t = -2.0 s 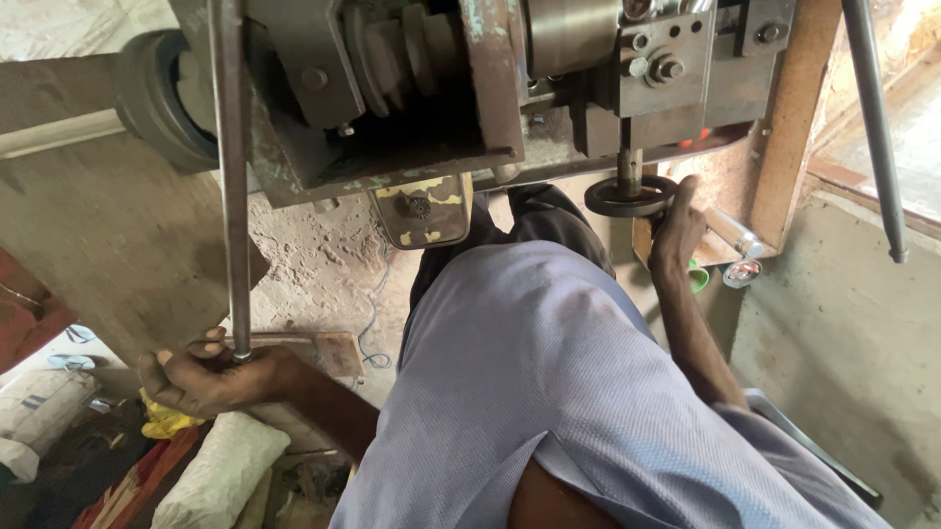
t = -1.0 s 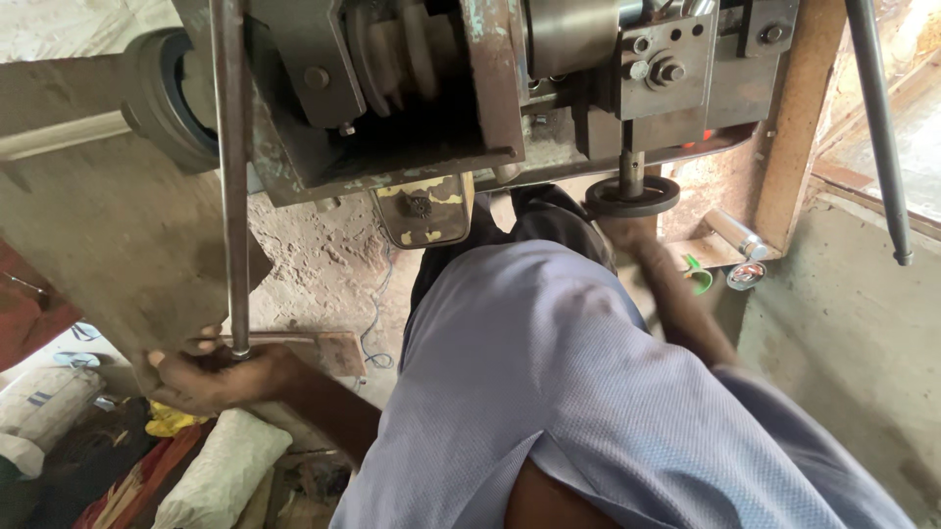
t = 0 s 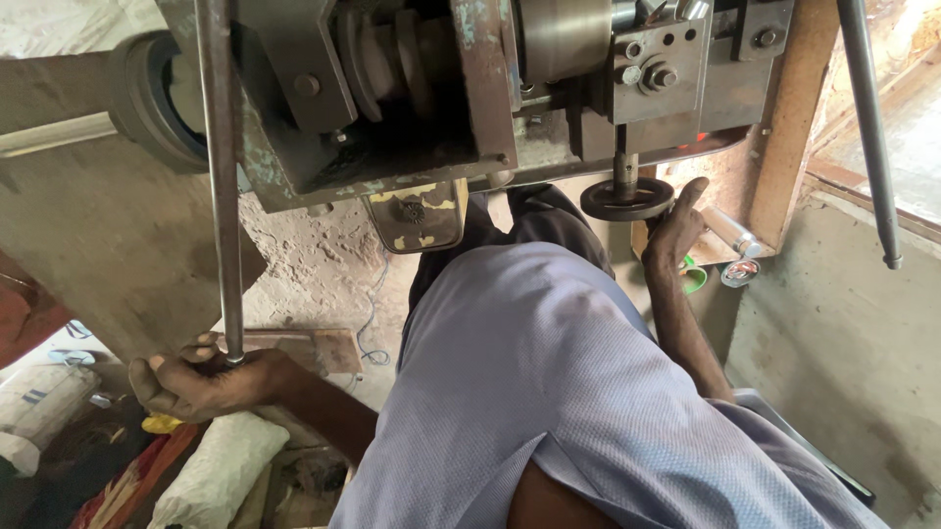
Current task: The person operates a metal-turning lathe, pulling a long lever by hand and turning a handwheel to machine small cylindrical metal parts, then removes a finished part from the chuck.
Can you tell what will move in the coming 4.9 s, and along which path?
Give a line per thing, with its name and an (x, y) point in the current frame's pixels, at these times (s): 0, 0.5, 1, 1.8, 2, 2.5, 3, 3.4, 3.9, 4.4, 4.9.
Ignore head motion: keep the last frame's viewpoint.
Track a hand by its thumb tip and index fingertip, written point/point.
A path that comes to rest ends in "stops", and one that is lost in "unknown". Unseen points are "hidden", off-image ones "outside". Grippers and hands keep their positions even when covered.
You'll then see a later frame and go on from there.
right hand: (707, 184)/(661, 217) (706, 182)/(662, 223) (650, 220)/(634, 227) (642, 203)/(636, 199) (605, 218)/(600, 214) (712, 186)/(668, 216) (680, 191)/(644, 209) (646, 214)/(635, 217) (610, 205)/(600, 199) (599, 217)/(598, 209) (707, 183)/(656, 215)

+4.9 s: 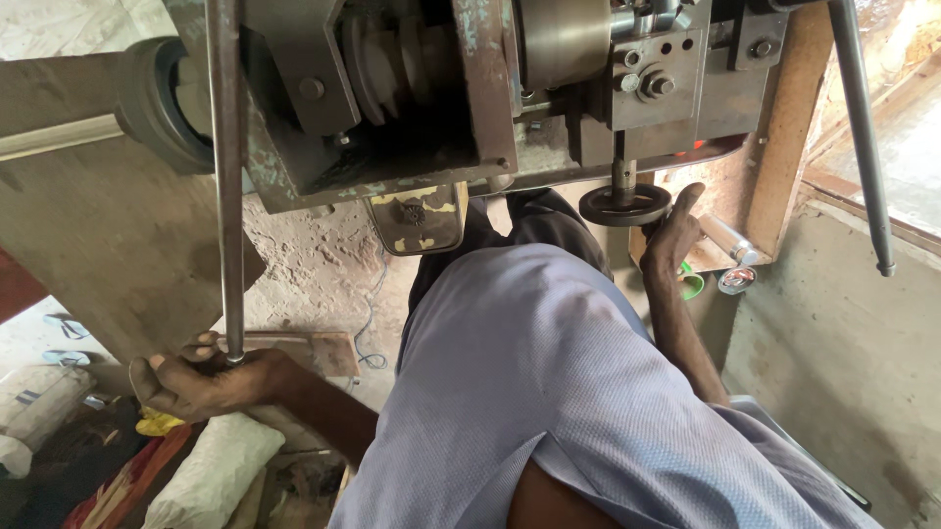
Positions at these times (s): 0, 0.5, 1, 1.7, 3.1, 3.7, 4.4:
left hand: (188, 354)/(154, 356) (182, 356)/(159, 350) (192, 345)/(159, 349) (167, 358)/(162, 343) (187, 358)/(168, 346) (214, 349)/(185, 358) (172, 361)/(157, 350)
right hand: (703, 190)/(653, 222) (674, 197)/(639, 218) (628, 250)/(614, 240) (636, 220)/(622, 223) (593, 210)/(592, 216) (621, 213)/(609, 206) (612, 217)/(606, 218)

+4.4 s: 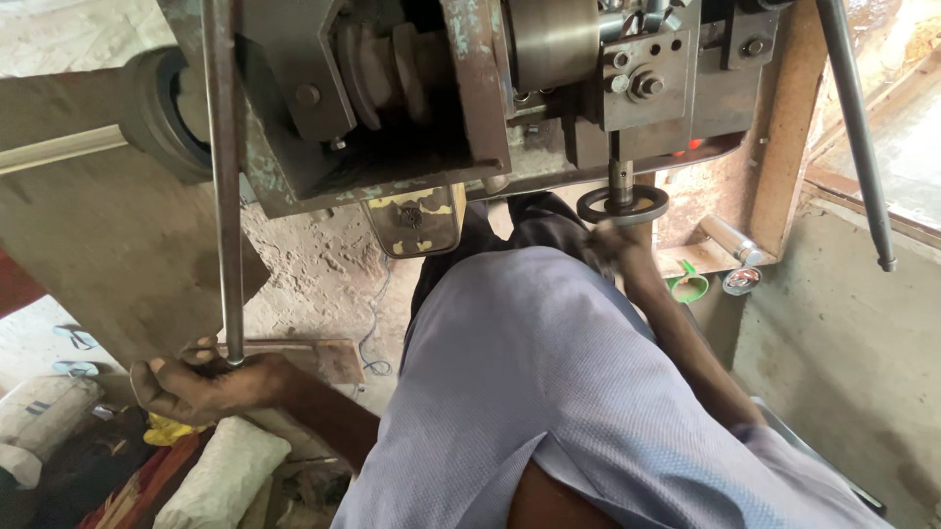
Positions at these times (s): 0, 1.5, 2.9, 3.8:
left hand: (175, 363)/(160, 352) (189, 352)/(162, 350) (186, 359)/(176, 355) (181, 353)/(188, 342)
right hand: (611, 217)/(605, 218) (596, 234)/(591, 230) (702, 193)/(665, 231) (650, 226)/(634, 229)

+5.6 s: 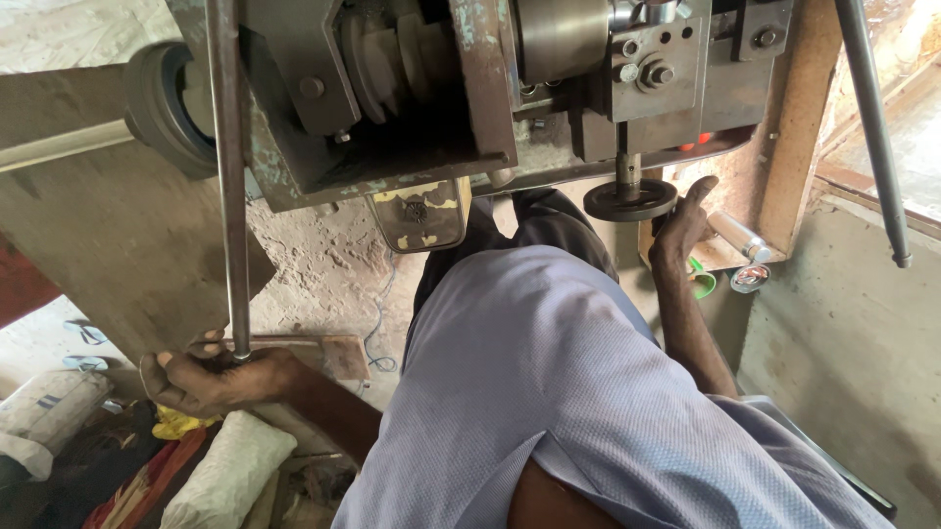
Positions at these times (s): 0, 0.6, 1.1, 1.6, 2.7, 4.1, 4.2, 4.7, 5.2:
long steel lever: (231, 179) (229, 178) (238, 180) (234, 175) (228, 171) (248, 144) (252, 143) (259, 144) (245, 148)
small shiny metal ring: hidden hidden hidden hidden hidden hidden hidden outside (704, 20)
left hand: (186, 353)/(187, 343) (187, 352)/(159, 345) (205, 346)/(163, 358) (167, 354)/(170, 343) (167, 365)/(172, 339) (292, 282)/(263, 271) (292, 278)/(264, 266) (297, 266)/(272, 258) (295, 279)/(268, 272)
right hand: (718, 183)/(678, 221) (651, 225)/(636, 225) (604, 206)/(601, 200) (603, 217)/(598, 206) (625, 202)/(609, 218) (742, 13)/(745, 9) outside outside (711, 50)/(745, 14)

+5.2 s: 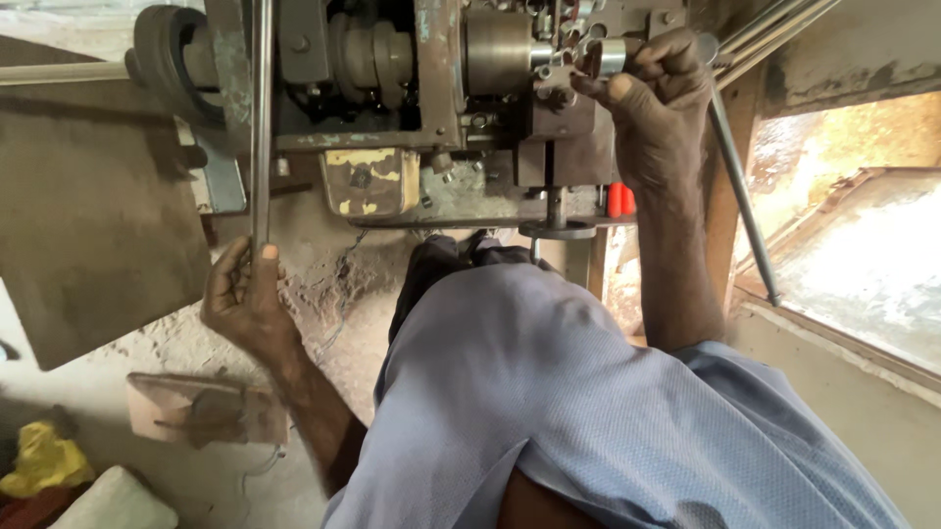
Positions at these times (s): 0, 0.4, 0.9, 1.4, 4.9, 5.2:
small shiny metal ring: (612, 57) (565, 104) (570, 108) (484, 186) hidden hidden
right hand: (617, 74)/(637, 58) (569, 133)/(613, 75) (583, 130)/(597, 71) (498, 199)/(498, 167) unknown

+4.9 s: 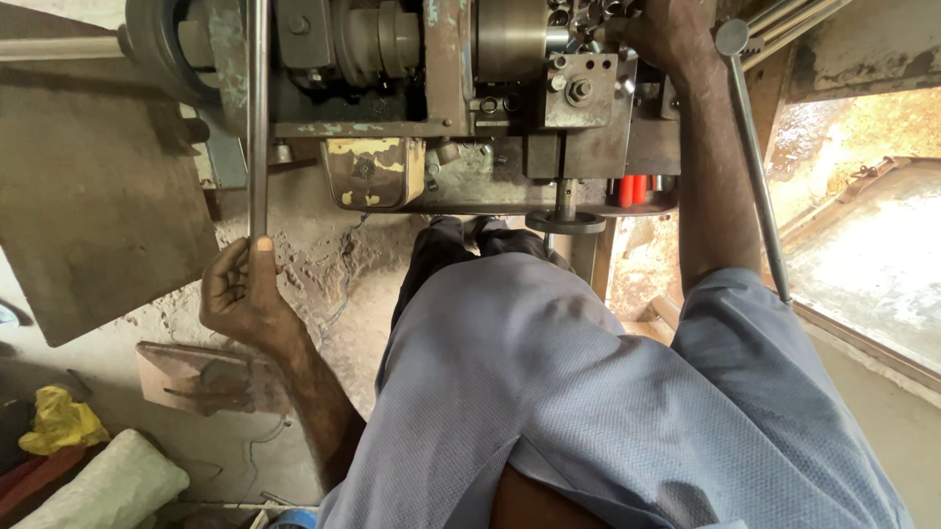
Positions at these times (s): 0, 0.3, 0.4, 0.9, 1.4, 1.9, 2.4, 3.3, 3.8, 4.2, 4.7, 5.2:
long steel lever: (259, 123) (259, 122) (259, 120) (261, 121) (260, 124) (261, 127) (259, 124) (261, 130) (259, 133) (259, 137) (267, 146) (267, 158)

